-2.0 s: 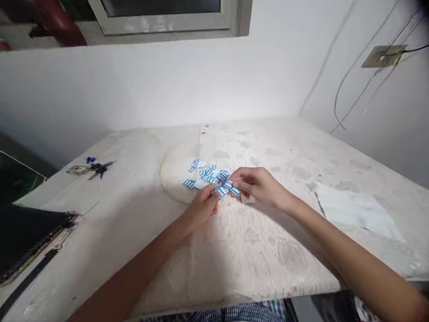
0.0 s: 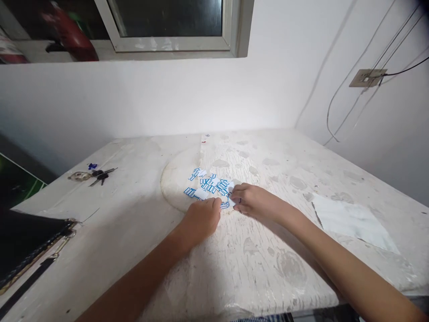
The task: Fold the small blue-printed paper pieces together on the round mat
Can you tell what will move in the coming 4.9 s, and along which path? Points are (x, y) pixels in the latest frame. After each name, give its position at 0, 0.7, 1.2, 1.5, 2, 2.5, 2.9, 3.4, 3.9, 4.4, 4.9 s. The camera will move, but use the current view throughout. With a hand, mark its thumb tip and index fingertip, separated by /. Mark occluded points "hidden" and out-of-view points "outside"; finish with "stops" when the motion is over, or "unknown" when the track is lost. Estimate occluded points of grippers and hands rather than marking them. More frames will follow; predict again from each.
stack of blue-printed paper pieces: (225, 204) (224, 201) (221, 198) (221, 199) (220, 199) (216, 196) (220, 201) stops
left hand: (217, 209)/(215, 214) (212, 207)/(217, 201) (215, 206)/(216, 206) (214, 207)/(217, 204) (214, 206)/(217, 200) (217, 201)/(210, 202) (215, 204)/(214, 209) (213, 207)/(214, 204) (214, 206)/(213, 206) (214, 205)/(213, 202) (216, 205)/(216, 203)
right hand: (237, 204)/(237, 209) (232, 198)/(232, 198) (229, 196)/(223, 195) (238, 202)/(231, 202) (236, 199)/(226, 200) (237, 190)/(228, 192) (231, 191)/(225, 189) (226, 199)/(228, 200) (230, 194)/(228, 191) (250, 210)/(247, 210) (246, 196)/(238, 202)

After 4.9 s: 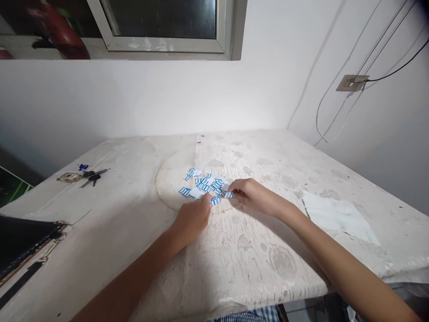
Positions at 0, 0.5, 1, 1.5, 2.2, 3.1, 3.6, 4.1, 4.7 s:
right hand: (239, 195)/(232, 201) (234, 203)/(228, 210) (233, 187)/(231, 183) (227, 190)/(221, 178) (230, 186)/(225, 190) (225, 203)/(215, 206) (227, 186)/(214, 182) (220, 186)/(212, 186) (221, 196)/(211, 192)

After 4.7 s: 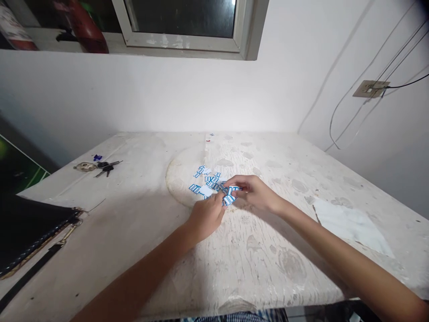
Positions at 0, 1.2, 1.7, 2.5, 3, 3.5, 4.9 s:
left hand: (224, 206)/(224, 200) (225, 205)/(223, 203) (215, 194)/(216, 191) (209, 187)/(208, 186) (210, 187)/(209, 188) (210, 190)/(209, 189) (223, 203)/(221, 206)
right hand: (234, 194)/(224, 189) (236, 203)/(223, 206) (230, 196)/(221, 187) (231, 205)/(222, 190) (229, 207)/(218, 194) (230, 211)/(216, 198) (239, 200)/(232, 194)

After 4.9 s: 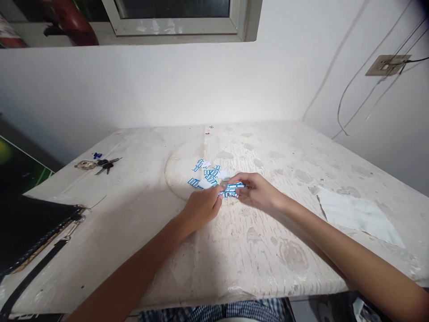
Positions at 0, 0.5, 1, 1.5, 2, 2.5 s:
right hand: (237, 193)/(229, 187) (235, 196)/(223, 195) (239, 196)/(230, 194) (238, 196)/(226, 194) stops

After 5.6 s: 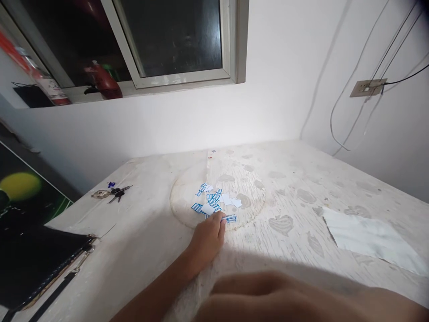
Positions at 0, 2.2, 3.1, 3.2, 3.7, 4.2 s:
stack of blue-printed paper pieces: (230, 218) (231, 218) (209, 216) (209, 216) (209, 215) (216, 207)
left hand: (223, 220)/(225, 221) (224, 220)/(226, 221) (202, 202)/(204, 200) (202, 202)/(205, 200) (204, 203)/(205, 202) (211, 209)/(212, 212)

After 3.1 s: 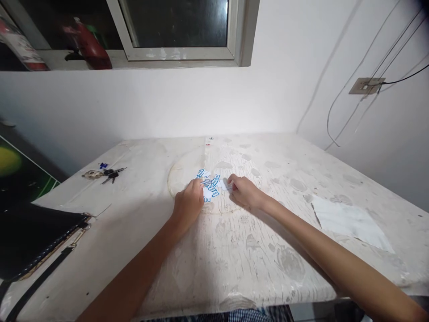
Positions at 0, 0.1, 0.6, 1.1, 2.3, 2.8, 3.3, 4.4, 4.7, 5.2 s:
stack of blue-printed paper pieces: (206, 199) (206, 199) (207, 199) (214, 191) (220, 202) (222, 203) (225, 202) (224, 201) (223, 202) (219, 203)
left hand: (200, 186)/(202, 185) (201, 186)/(202, 184) (202, 187)/(203, 186) (209, 192)/(209, 196) (219, 204)/(217, 205) (220, 205)/(216, 206) (220, 203)/(216, 206) (221, 204)/(216, 207) (217, 205)/(217, 203) (218, 207)/(215, 208)
right hand: (236, 193)/(228, 184) (238, 194)/(229, 185) (234, 212)/(219, 204) (236, 188)/(226, 184) (233, 204)/(221, 196) (230, 205)/(216, 193) (228, 191)/(219, 183) (225, 190)/(220, 178) (232, 184)/(227, 185) (228, 204)/(225, 205)

